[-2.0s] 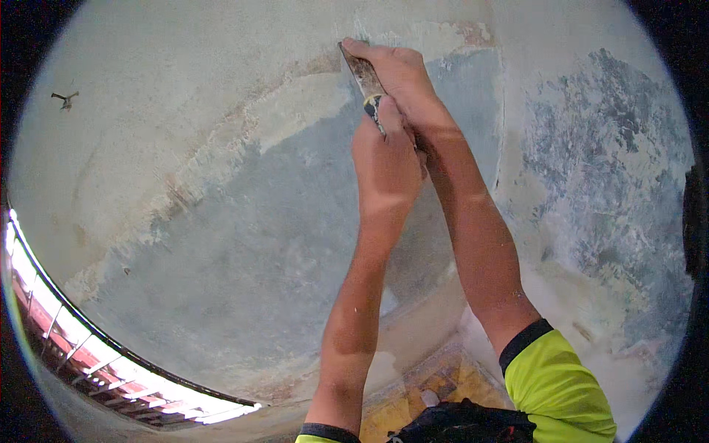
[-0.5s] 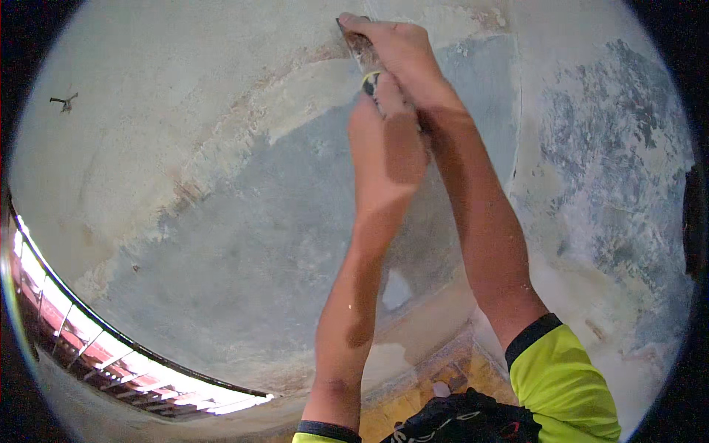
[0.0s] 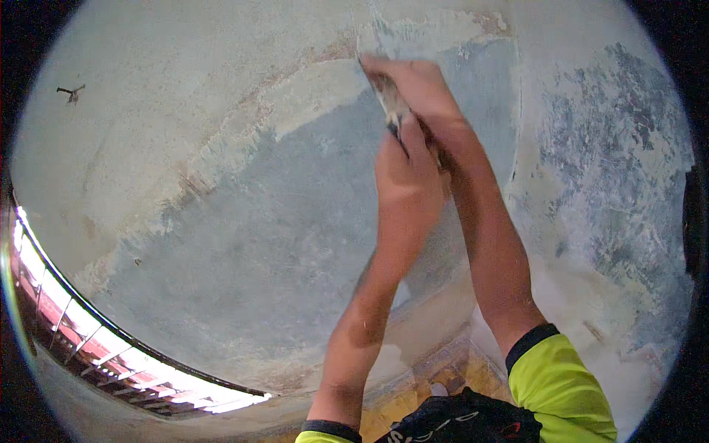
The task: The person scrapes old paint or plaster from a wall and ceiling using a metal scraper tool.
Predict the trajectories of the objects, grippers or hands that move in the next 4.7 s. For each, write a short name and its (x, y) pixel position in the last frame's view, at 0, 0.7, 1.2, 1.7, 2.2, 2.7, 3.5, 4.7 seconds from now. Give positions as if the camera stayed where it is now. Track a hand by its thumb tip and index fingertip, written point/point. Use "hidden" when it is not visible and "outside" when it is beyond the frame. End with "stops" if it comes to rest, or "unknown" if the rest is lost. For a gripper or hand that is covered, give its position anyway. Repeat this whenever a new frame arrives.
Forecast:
metal scraper with black and yellow handle: (394, 120) (399, 114) (394, 117) (391, 105) (392, 112) (379, 78) (376, 99) (365, 44)
left hand: (410, 115)/(428, 145) (421, 115)/(419, 132) (413, 117)/(423, 144) (410, 107)/(426, 143) (406, 104)/(421, 141) (402, 78)/(421, 113) (395, 90)/(416, 121) (390, 50)/(410, 82)
right hand: (364, 62)/(373, 77) (364, 51)/(370, 71) (360, 55)/(366, 72) (357, 54)/(369, 71) (364, 45)/(372, 66) (358, 37)/(369, 57) (347, 39)/(358, 60) (341, 3)/(354, 23)

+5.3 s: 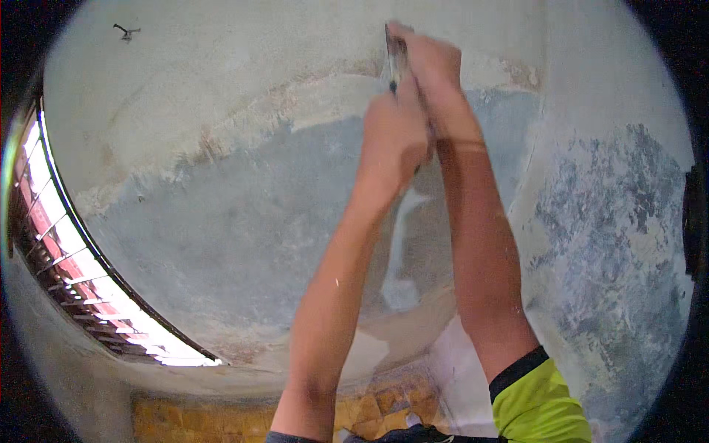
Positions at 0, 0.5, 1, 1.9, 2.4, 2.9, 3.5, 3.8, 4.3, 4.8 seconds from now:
metal scraper with black and yellow handle: (395, 84) (390, 88) (392, 97) (389, 51) (379, 90) (390, 81) (397, 96) (398, 107) (388, 46) (395, 94)
left hand: (418, 84)/(422, 116) (420, 113)/(411, 108) (414, 89)/(422, 116) (409, 63)/(424, 81) (399, 76)/(408, 97) (402, 70)/(413, 94) (418, 82)/(432, 111) (422, 93)/(433, 123) (405, 52)/(415, 91) (414, 82)/(423, 116)
right hand: (383, 34)/(393, 50) (383, 44)/(386, 57) (382, 32)/(390, 49) (381, 8)/(390, 30) (376, 19)/(385, 43) (382, 32)/(374, 59) (392, 42)/(387, 68) (382, 54)/(383, 80) (378, 22)/(379, 45) (384, 45)/(387, 67)

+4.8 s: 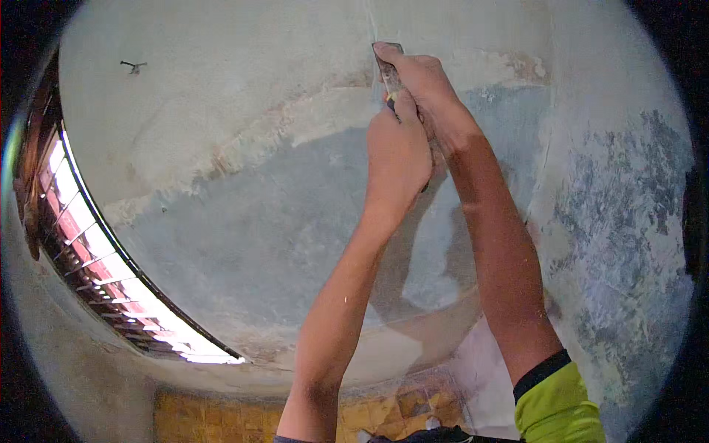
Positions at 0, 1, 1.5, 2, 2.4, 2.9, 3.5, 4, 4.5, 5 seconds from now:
metal scraper with black and yellow handle: (393, 97) (393, 76) (370, 8) (390, 371) (397, 422) (398, 395) (439, 280) (451, 212) (470, 180) (382, 121)
left hand: (407, 83)/(421, 117) (401, 56)/(418, 90) (403, 29)/(409, 48) (394, 365)/(399, 373) (418, 393)/(416, 393) (418, 416)/(412, 407) (387, 409)/(374, 400) (373, 379)/(358, 369) (346, 386)/(346, 382) (321, 415)/(317, 401)
right hand: (379, 48)/(386, 70) (372, 24)/(382, 43) outside/(373, 9) (387, 363)/(392, 370) (391, 414)/(395, 415) (402, 412)/(399, 403) (457, 292)/(457, 281) (460, 238)/(475, 222) (510, 197)/(494, 182) (475, 123)/(448, 143)

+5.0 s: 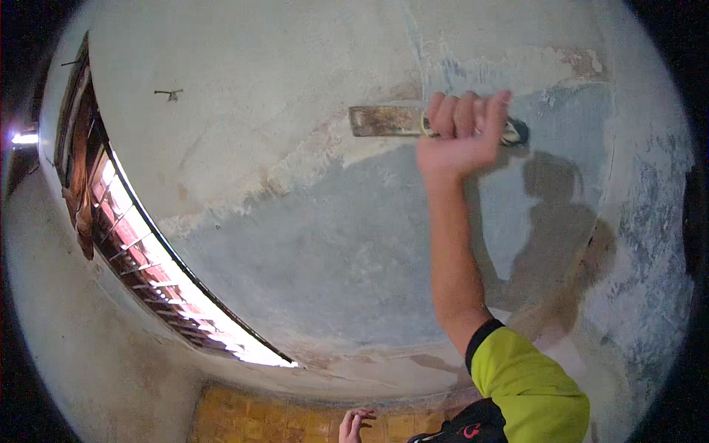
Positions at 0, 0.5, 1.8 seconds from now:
metal scraper with black and yellow handle: (427, 123) (493, 130) (399, 323)
left hand: (363, 424)/(362, 409) (374, 416)/(384, 413) (394, 412)/(401, 399)
right hand: (525, 116)/(499, 142) (584, 138)/(546, 169) (416, 356)/(403, 325)

